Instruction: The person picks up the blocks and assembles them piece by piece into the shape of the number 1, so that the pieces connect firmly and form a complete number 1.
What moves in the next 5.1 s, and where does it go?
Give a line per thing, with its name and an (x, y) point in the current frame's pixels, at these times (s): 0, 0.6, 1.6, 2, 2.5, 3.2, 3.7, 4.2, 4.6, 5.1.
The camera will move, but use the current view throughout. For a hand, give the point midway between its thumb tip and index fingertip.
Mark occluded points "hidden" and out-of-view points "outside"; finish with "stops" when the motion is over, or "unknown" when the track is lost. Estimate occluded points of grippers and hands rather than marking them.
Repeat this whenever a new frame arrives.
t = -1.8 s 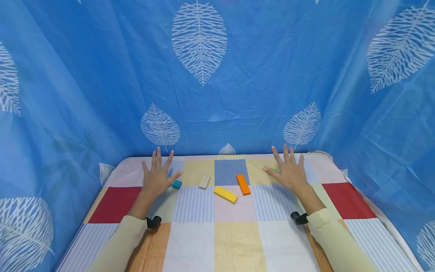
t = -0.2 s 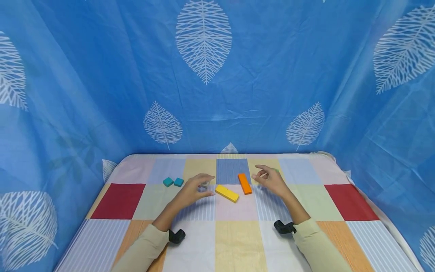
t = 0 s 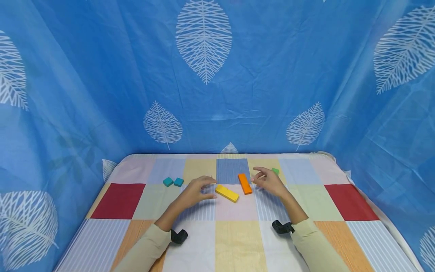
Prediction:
long yellow block: (228, 193) (228, 193) (228, 194) (228, 195) (228, 198) (228, 205) (227, 210) (228, 215) (228, 218) (228, 220)
long orange block: (245, 184) (245, 184) (244, 184) (244, 184) (244, 184) (244, 186) (244, 189) (243, 191) (242, 194) (241, 197)
left hand: (218, 190) (220, 194) (223, 192) (222, 193) (222, 197) (222, 205) (222, 209) (222, 214) stops
right hand: (255, 174) (249, 180) (247, 179) (246, 176) (245, 176) (245, 179) (245, 182) (245, 184) (243, 187) (242, 190)

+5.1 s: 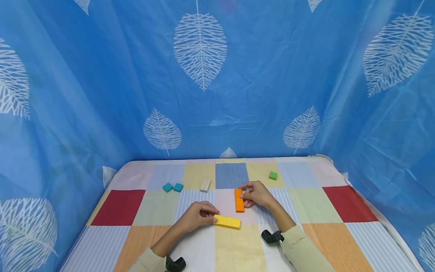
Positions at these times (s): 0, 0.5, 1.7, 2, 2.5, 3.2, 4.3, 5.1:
long orange block: (239, 200) (238, 201) (234, 203) (232, 203) (231, 205) (229, 206) stops
right hand: (241, 193) (241, 193) (237, 195) (235, 196) (233, 198) (232, 199) stops

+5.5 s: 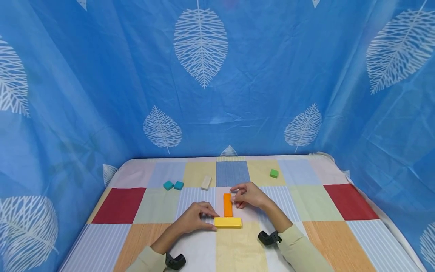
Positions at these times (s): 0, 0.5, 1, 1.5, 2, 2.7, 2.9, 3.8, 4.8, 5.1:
short beige block: (206, 183) (206, 183) (206, 183) (206, 183) (205, 183) (205, 183) (205, 183) (211, 180) (229, 181) (228, 181)
right hand: (232, 196) (227, 184) (218, 181) (212, 183) (209, 181) (207, 184) (207, 184) (213, 180) (230, 183) (229, 181)

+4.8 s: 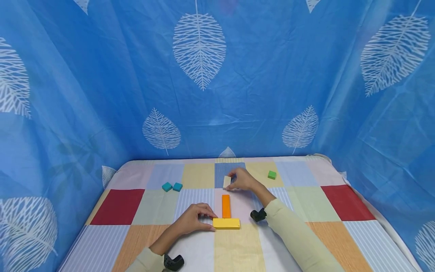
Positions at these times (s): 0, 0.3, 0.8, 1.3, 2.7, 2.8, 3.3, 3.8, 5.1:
right hand: (228, 184) (228, 182) (230, 177) (229, 179) (228, 184) (227, 184) (228, 185) (227, 186) (238, 175)

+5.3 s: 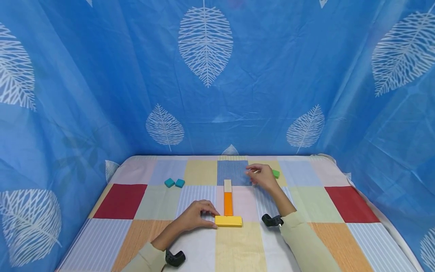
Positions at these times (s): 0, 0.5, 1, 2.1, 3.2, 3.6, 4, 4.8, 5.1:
small green block: (276, 174) hidden hidden (275, 173) (273, 173) (268, 171) (262, 170) (248, 171) (244, 172)
right hand: (248, 171) (261, 168) (270, 167) (281, 172) (279, 174) (274, 172) (268, 171) (253, 172) (249, 172)

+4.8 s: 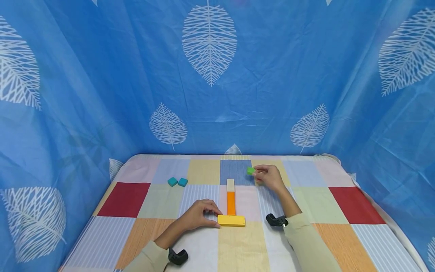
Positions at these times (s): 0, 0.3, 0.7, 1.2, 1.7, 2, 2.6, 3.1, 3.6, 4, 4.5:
small green block: (251, 171) (247, 172) (242, 171) (237, 172) (232, 172) stops
right hand: (256, 171) (252, 172) (247, 171) (241, 171) (236, 172) stops

